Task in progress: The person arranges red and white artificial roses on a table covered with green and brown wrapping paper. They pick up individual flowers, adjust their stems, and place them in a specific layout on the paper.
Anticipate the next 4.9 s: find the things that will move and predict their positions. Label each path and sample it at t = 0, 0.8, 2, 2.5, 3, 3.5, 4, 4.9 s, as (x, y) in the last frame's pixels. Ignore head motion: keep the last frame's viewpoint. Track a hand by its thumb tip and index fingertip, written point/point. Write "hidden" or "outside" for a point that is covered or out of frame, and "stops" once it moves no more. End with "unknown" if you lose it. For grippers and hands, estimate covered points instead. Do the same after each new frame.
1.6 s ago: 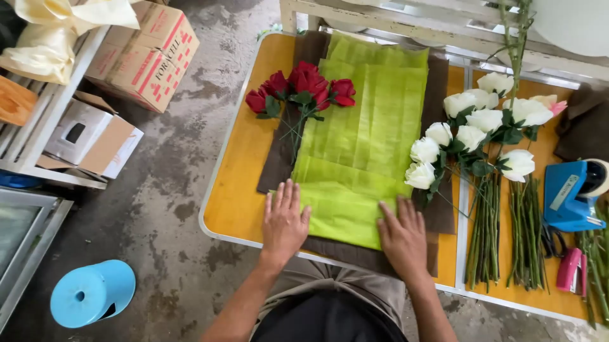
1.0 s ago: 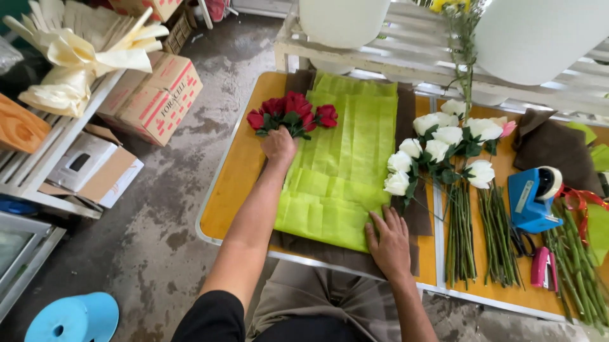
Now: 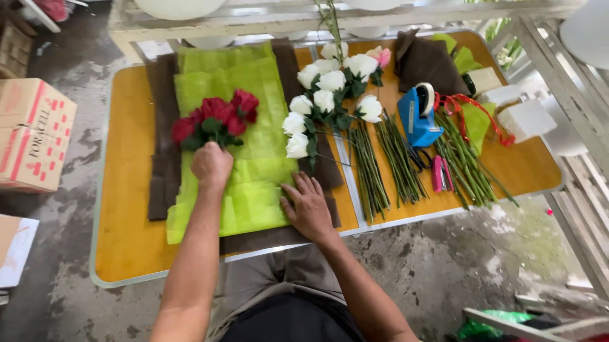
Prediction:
left hand: (222, 148)/(217, 156) (225, 177)/(225, 175) (225, 178)/(224, 168) stops
right hand: (281, 200)/(281, 186) (279, 199)/(278, 186) (285, 201)/(284, 192) (283, 197)/(282, 188) (281, 199)/(280, 189) (280, 199)/(280, 189) (381, 160)/(382, 153) (366, 182)/(368, 173)

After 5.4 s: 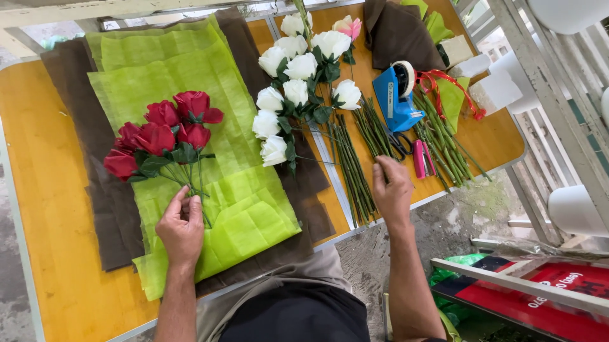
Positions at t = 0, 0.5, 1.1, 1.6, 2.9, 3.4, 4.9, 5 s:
red artificial rose: (155, 141) (155, 141) (155, 141) (155, 141) (109, 161) (66, 160) (38, 225) (38, 228)
green stem stick: hidden hidden (381, 158) (390, 147) (415, 167) (291, 213) (257, 258) (258, 258)
left hand: (193, 200)/(188, 189) (193, 199)/(187, 188) (186, 200)/(182, 188) (181, 201)/(179, 190) (177, 198)/(174, 190) (176, 195)/(173, 185) (203, 252)/(207, 243) (204, 251)/(208, 242)
right hand: (377, 166)/(377, 158) (373, 169)/(380, 155) (382, 169)/(380, 160) (395, 168)/(398, 158) (401, 174)/(407, 170) (295, 213)/(286, 209) (251, 262)/(248, 255) (253, 263)/(248, 254)

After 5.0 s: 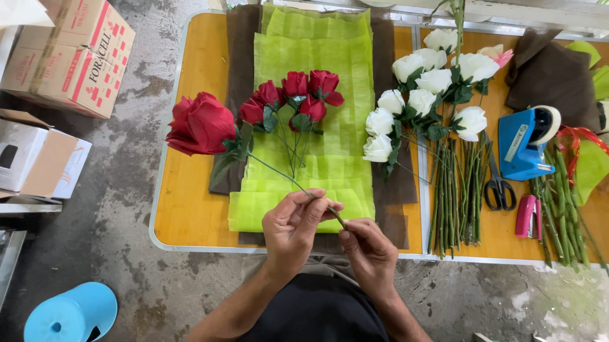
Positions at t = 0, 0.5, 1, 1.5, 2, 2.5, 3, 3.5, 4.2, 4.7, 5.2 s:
red artificial rose: (219, 134) (275, 105) (294, 91) (286, 87) (292, 93) (290, 95) (267, 115) (278, 120) (293, 123) (310, 66) (324, 91)
green stem stick: (350, 233) (354, 231) (351, 228) (347, 229) (345, 229) (344, 230) (348, 224) (344, 222) (344, 224) (357, 222) (367, 218)
left hand: (324, 204)/(327, 198) (334, 192)/(336, 189) (333, 185)/(334, 177) (327, 180)/(325, 187) (329, 183)/(327, 190) (318, 172)/(321, 178) (325, 177)/(325, 185) (326, 184)/(326, 187) (331, 188)/(326, 197) (337, 147)/(336, 151) (347, 173)/(345, 177)
right hand: (344, 235)/(343, 226) (347, 232)/(348, 221) (344, 229)/(344, 218) (343, 233)/(343, 220) (344, 235)/(341, 223) (341, 229)/(335, 215) (343, 223)/(344, 209) (341, 226)/(341, 212) (341, 227)/(337, 215) (351, 184)/(343, 177) (357, 204)/(354, 195)

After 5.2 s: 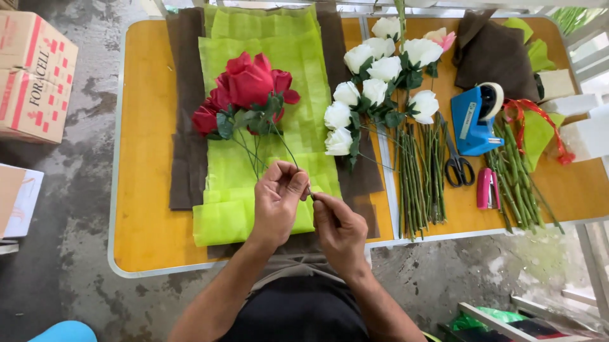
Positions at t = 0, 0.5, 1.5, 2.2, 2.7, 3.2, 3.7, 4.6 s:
red artificial rose: (256, 97) (267, 103) (262, 104) (250, 72) (244, 93) (264, 106) (261, 106) (260, 86)
green stem stick: (328, 217) (326, 215) (314, 218) (308, 217) (307, 214) (317, 214) (316, 213) (297, 217)
left hand: (304, 174)/(302, 178) (309, 174)/(307, 178) (300, 177)/(297, 183) (283, 149)/(280, 153) (276, 154)/(278, 162) (297, 171)/(294, 183) (296, 172)/(294, 181) (280, 173)/(279, 171)
right hand: (318, 203)/(313, 195) (322, 199)/(313, 195) (307, 203)/(300, 199) (299, 188)/(291, 184) (297, 201)/(296, 192) (307, 212)/(306, 197) (305, 208)/(302, 201) (301, 192)/(290, 193)

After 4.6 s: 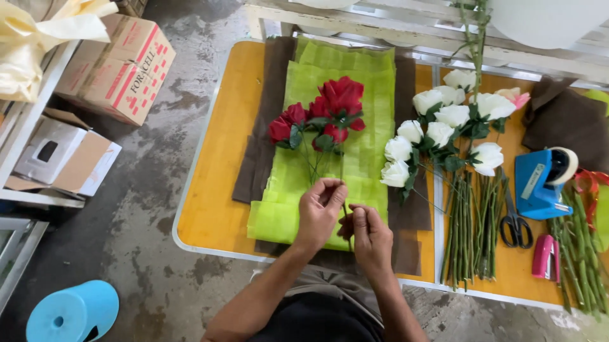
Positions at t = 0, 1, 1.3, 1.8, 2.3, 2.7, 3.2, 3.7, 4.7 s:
red artificial rose: (342, 109) (243, 88) stops
red artificial rose: (352, 113) (352, 113) (352, 113) (388, 125) (370, 155) (360, 150) stops
green stem stick: (348, 233) (248, 191) (247, 179) stops
left hand: (345, 187)/(344, 185) (248, 136)/(242, 132) (337, 164)/(328, 159) (359, 177)/(360, 176) (356, 211)/(359, 204) (350, 208)/(354, 202) stops
right hand: (360, 209)/(348, 208) (346, 215)/(346, 209) (348, 216)/(348, 210) (352, 216)/(351, 212) (459, 227)/(459, 220) (504, 226)/(503, 222) (496, 223)/(498, 221) (514, 227)/(515, 219) (494, 224)/(495, 228)

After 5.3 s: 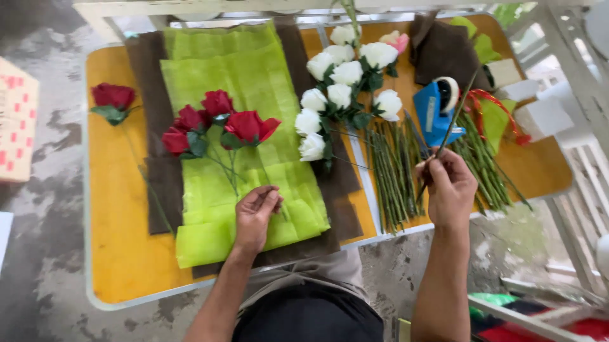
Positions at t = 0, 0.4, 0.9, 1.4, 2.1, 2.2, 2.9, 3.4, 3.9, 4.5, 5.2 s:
red artificial rose: (251, 134) (111, 106) (33, 146) (9, 149) (91, 125) (116, 111) (152, 117) (178, 113) (268, 89) (342, 133) (330, 132)
green stem stick: (447, 136) (295, 191) (282, 211) (276, 208) (277, 209) (278, 209) (266, 216) (271, 216) (251, 243) (251, 252) (258, 252)
left hand: (275, 193)/(278, 188) (202, 161)/(208, 157) (184, 189)/(176, 173) (183, 190)/(175, 180) (220, 178)/(220, 179) (228, 178)/(227, 181) (208, 162)/(216, 171) (228, 157)/(235, 170) (268, 200)/(277, 194) (276, 227)/(283, 226) (279, 228)/(286, 239)
right hand: (432, 160)/(435, 151) (311, 214)/(305, 203) (299, 227)/(294, 214) (298, 226)/(293, 214) (298, 232)/(294, 218) (297, 233)/(294, 219) (290, 245)/(287, 232) (293, 246)/(289, 233) (295, 201)/(281, 194) (292, 190)/(292, 197) (290, 195)/(290, 196)

